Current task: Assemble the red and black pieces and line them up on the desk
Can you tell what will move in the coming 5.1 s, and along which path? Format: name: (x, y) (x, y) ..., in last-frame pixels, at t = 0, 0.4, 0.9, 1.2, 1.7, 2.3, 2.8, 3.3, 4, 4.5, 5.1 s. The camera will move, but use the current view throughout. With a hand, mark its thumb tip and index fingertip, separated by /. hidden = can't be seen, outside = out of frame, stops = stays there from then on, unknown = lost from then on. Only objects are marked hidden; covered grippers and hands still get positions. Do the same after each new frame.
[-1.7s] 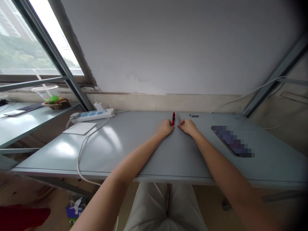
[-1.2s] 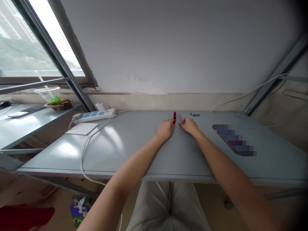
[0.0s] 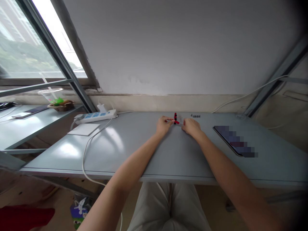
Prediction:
small red piece: (177, 123) (178, 124) (177, 126) (169, 120) (155, 118) stops
left hand: (174, 120)/(173, 120) (177, 124)/(175, 124) (177, 123)/(176, 124) (173, 122)/(171, 125) (157, 122)/(156, 122) (160, 121)/(156, 122) (178, 125)/(177, 115) (171, 123)/(173, 123) (172, 123)/(172, 123) (171, 121)/(171, 120) (173, 121)/(172, 121)
right hand: (185, 127)/(184, 126) (182, 127)/(180, 125) (178, 129)/(178, 128) (175, 128)/(175, 127) (181, 128)/(182, 128) (180, 125)/(183, 124) (179, 124)/(181, 124) (179, 124)/(181, 124) (180, 124)/(181, 124) (182, 125)/(182, 124) (183, 125)/(183, 124)

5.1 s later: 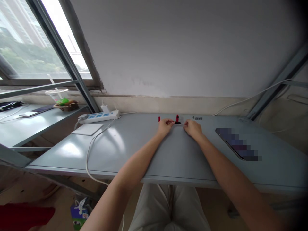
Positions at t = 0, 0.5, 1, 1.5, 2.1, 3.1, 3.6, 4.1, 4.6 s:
small black piece: (178, 123) (179, 125) (178, 125) (172, 123) (164, 119) stops
small red piece: (177, 119) (177, 119) (177, 119) (177, 119) (177, 119) (177, 119) (175, 122) (172, 125) (173, 123)
left hand: (175, 122)/(174, 122) (176, 125)/(175, 125) (175, 126)/(175, 125) (160, 125)/(155, 124) (161, 124)/(161, 125) (178, 128)/(178, 119) (173, 123)/(174, 123) (169, 126)/(170, 125) (170, 123)/(169, 123)
right hand: (185, 126)/(185, 125) (182, 127)/(181, 125) (181, 128)/(180, 126) (173, 128)/(174, 128) (163, 123)/(164, 122) (183, 130)/(182, 127) (180, 129)/(180, 125) (179, 129)/(179, 125) (184, 122)/(182, 121)

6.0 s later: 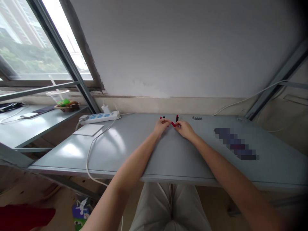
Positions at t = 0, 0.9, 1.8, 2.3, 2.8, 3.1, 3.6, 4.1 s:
small red piece: (174, 124) (168, 119) stops
small black piece: (177, 119) (177, 119) (177, 119) (177, 121) (176, 123) (172, 127) (173, 124) (173, 122)
left hand: (172, 121)/(171, 122) (162, 118)/(163, 120) (178, 127)/(179, 125) (178, 124)/(178, 117) (175, 125)/(176, 123) (171, 128)/(170, 127) (170, 125)/(169, 125) (172, 124)/(170, 124)
right hand: (175, 128)/(175, 126) (168, 123)/(168, 123) (184, 124)/(183, 124) (182, 126)/(181, 124) (181, 126)/(179, 123) (179, 126)/(178, 124) (183, 121)/(183, 122) (183, 121)/(184, 122)

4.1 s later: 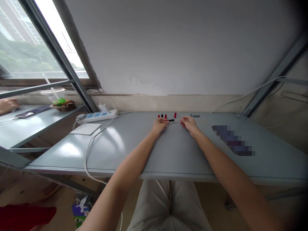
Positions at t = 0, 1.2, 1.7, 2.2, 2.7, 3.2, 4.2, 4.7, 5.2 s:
small red piece: (175, 115) (175, 115) (175, 115) (175, 115) (175, 115) (175, 115) (175, 124) (172, 124) (172, 121)
left hand: (169, 122)/(168, 122) (172, 124)/(171, 123) (163, 120)/(164, 120) (167, 126)/(168, 127) (168, 128)/(169, 129) (168, 128)/(170, 129) (171, 127)/(171, 122) (170, 124)/(172, 122) (169, 120)/(171, 119)
right hand: (181, 119)/(181, 120) (176, 128)/(174, 127) (171, 123)/(171, 122) (169, 122)/(170, 121) (181, 121)/(181, 120) (173, 118)/(176, 117) (174, 127)/(175, 127) (173, 126)/(172, 126) (178, 125)/(177, 124)

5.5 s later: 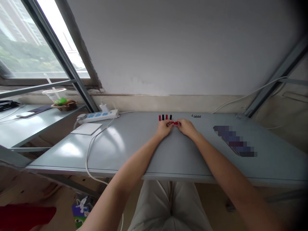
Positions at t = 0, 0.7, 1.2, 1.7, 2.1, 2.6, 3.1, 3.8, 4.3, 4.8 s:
left hand: (173, 124)/(174, 122) (170, 125)/(171, 126) (171, 127)/(172, 127) (170, 128)/(170, 130) (170, 128)/(170, 129) (170, 128)/(170, 129) (170, 128)/(170, 129) (170, 128)/(170, 129) (170, 129)/(171, 130) (172, 127)/(171, 127)

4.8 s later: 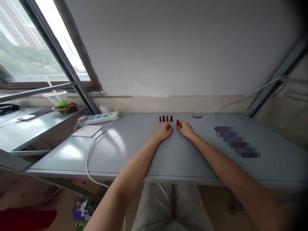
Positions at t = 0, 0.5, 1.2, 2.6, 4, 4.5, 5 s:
small red piece: (178, 123) (176, 126) (172, 121) (177, 127) (180, 116) stops
left hand: (172, 128)/(172, 128) (173, 125)/(175, 124) (168, 122)/(170, 121) (175, 128)/(176, 127) (174, 129)/(175, 130) (174, 129)/(175, 130) (173, 128)/(173, 121)
right hand: (177, 126)/(177, 126) (177, 128)/(177, 128) (180, 126)/(178, 126) (176, 129)/(175, 130) (179, 118)/(180, 119) (182, 120)/(181, 120) (184, 124)/(185, 125)

